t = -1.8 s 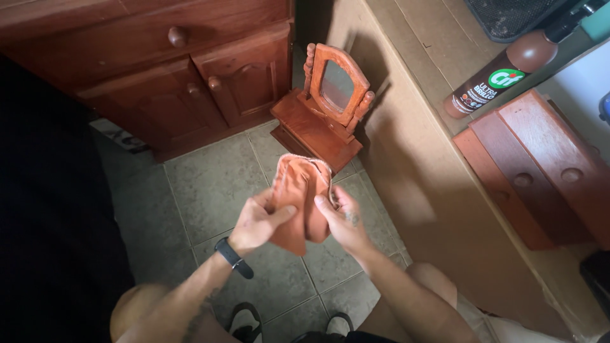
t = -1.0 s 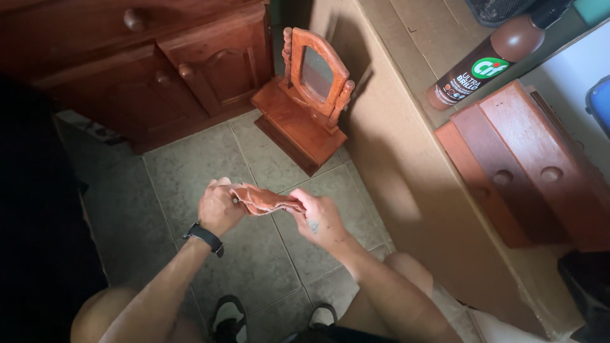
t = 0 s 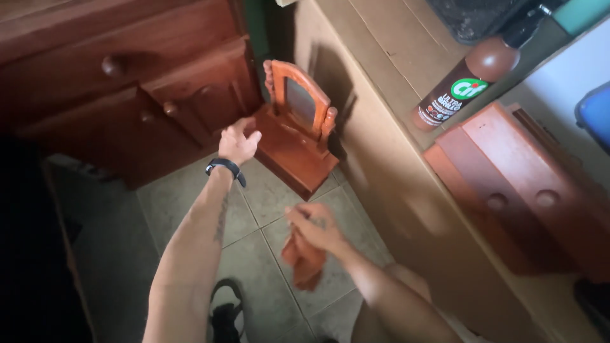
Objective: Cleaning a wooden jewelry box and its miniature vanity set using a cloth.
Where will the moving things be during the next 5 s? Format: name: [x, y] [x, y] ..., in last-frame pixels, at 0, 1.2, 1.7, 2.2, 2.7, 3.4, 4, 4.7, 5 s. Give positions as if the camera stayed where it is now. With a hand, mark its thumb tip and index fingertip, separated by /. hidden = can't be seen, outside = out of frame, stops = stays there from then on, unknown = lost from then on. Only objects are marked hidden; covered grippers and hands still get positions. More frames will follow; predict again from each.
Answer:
orange cleaning cloth: [302, 257] [332, 175] [317, 158] [315, 158] [317, 151] [304, 213] [308, 163] [309, 138] [322, 114]
miniature wooden vanity with mirror: [292, 133] [281, 134] [259, 151] [257, 154] [257, 153] [257, 153] [255, 153] [258, 157] [262, 160]
left hand: [258, 132]/[253, 119] [233, 152]/[233, 143] [226, 189]/[224, 181] [228, 193]/[224, 186] [228, 200]/[218, 199] [287, 208]/[286, 196] [244, 205]/[211, 158] [267, 204]/[229, 178] [260, 195]/[237, 179]
right hand: [286, 213]/[292, 223] [330, 146]/[329, 142] [304, 134]/[304, 129] [300, 134]/[300, 129] [314, 125]/[320, 131] [320, 196]/[313, 188] [305, 154]/[305, 146] [299, 139]/[302, 132] [308, 122]/[313, 116]

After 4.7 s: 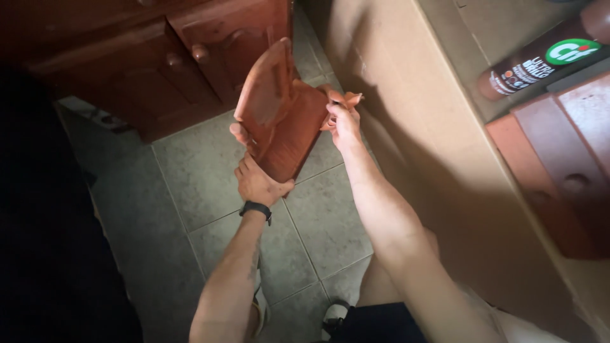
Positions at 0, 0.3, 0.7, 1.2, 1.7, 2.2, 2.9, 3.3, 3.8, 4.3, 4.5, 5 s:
orange cleaning cloth: [341, 105] [367, 76] [316, 107] [303, 152] [322, 105] [300, 155] [297, 169] [316, 111] [306, 148] [304, 144] [300, 161] [308, 144]
miniature wooden vanity with mirror: [281, 124] [286, 128] [285, 128] [291, 125] [289, 128] [288, 125] [286, 131] [287, 130] [291, 128] [290, 129] [294, 126] [295, 123]
left hand: [290, 181]/[247, 147] [283, 169]/[256, 149] [299, 193]/[258, 152] [299, 194]/[267, 164] [301, 195]/[265, 164] [296, 186]/[265, 163] [294, 195]/[264, 167] [299, 198]/[265, 166] [301, 199]/[267, 165] [301, 198]/[268, 164] [300, 198]/[269, 163] [309, 197]/[263, 167]
right hand: [330, 106]/[333, 97] [349, 85]/[355, 78] [302, 125]/[309, 105] [292, 183]/[286, 159] [308, 124]/[313, 102] [295, 176]/[306, 156] [309, 172]/[300, 161] [315, 126]/[323, 103] [304, 163]/[298, 152] [300, 161]/[295, 147] [297, 185]/[288, 178] [309, 159]/[302, 142]

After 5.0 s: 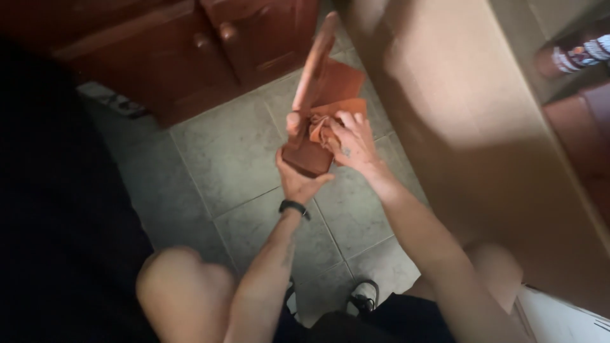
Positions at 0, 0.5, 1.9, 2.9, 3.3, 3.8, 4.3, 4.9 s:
orange cleaning cloth: [334, 124] [310, 162] [302, 168] [346, 133] [328, 156] [327, 136] [330, 137] [336, 69]
left hand: [334, 179]/[285, 147] [331, 169]/[290, 148] [322, 167]/[292, 151] [330, 172]/[283, 150] [327, 170]/[281, 150] [327, 173]/[281, 150] [329, 164]/[274, 137] [331, 170]/[284, 143]
right hand: [334, 140]/[327, 122] [318, 175]/[306, 158] [305, 181]/[288, 159] [348, 140]/[346, 137] [326, 168]/[320, 147] [322, 149]/[309, 129] [320, 151]/[311, 127] [346, 79]/[337, 55]

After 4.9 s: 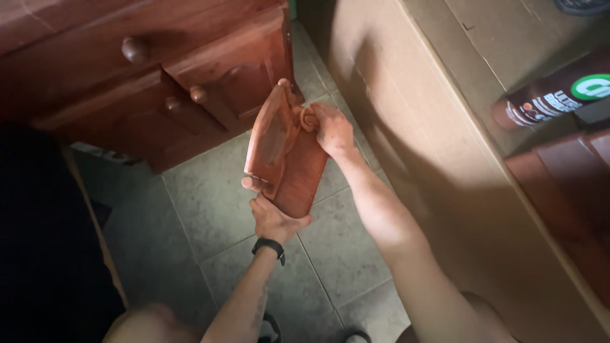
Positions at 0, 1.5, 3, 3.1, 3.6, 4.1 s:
orange cleaning cloth: [313, 118] [358, 195] [347, 195] [345, 192] [354, 180] [353, 185]
miniature wooden vanity with mirror: [286, 154] [307, 168] [294, 175] [293, 174] stops
left hand: [311, 218]/[264, 192] [266, 214]/[271, 160] [339, 215]/[333, 164] [333, 214]/[331, 166] stops
right hand: [323, 127]/[312, 106] [357, 180]/[362, 172] [354, 211]/[352, 186] [354, 204]/[352, 176] [358, 191]/[358, 160] [354, 192]/[361, 162]

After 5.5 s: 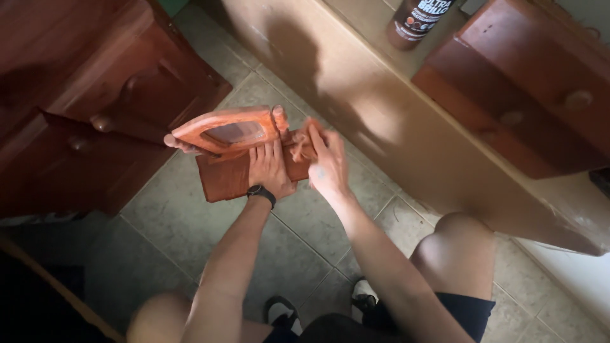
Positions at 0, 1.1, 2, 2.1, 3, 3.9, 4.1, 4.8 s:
orange cleaning cloth: [304, 144] [301, 153] [300, 161] [300, 159] [299, 148] [302, 148] [301, 147] [295, 143]
miniature wooden vanity with mirror: [244, 152] [245, 155] [247, 149] [247, 146] [246, 152] [238, 166] stops
left hand: [293, 180]/[274, 133] [292, 182]/[280, 137] [297, 183]/[275, 144] [290, 191]/[266, 163] [213, 180]/[179, 166] [201, 164]/[187, 143] [203, 165]/[188, 150] [218, 174]/[136, 138]
right hand: [316, 158]/[311, 127] [310, 156]/[298, 129] [311, 175]/[297, 146] [311, 173]/[296, 146] [309, 145]/[288, 129] [307, 150]/[289, 132] stops

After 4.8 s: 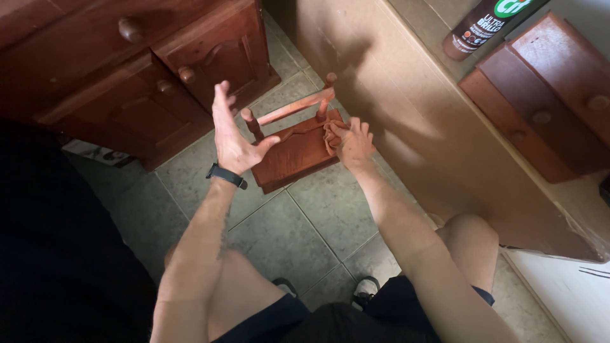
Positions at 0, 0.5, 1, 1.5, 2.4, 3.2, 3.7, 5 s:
orange cleaning cloth: [334, 137] [310, 131] [300, 148] [304, 142] [302, 152] [295, 161] [301, 171] [331, 146]
left hand: [274, 139]/[229, 86] [282, 185]/[255, 139] [281, 189]/[255, 145] [281, 188]/[254, 146] [283, 191]/[256, 149] [282, 187]/[255, 146] [285, 187]/[256, 148] [289, 185]/[256, 143]
right hand: [340, 148]/[330, 127] [315, 136]/[311, 116] [304, 153]/[296, 129] [309, 154]/[307, 123] [306, 156]/[303, 126] [300, 168]/[290, 142] [310, 175]/[290, 153] [336, 154]/[335, 126]

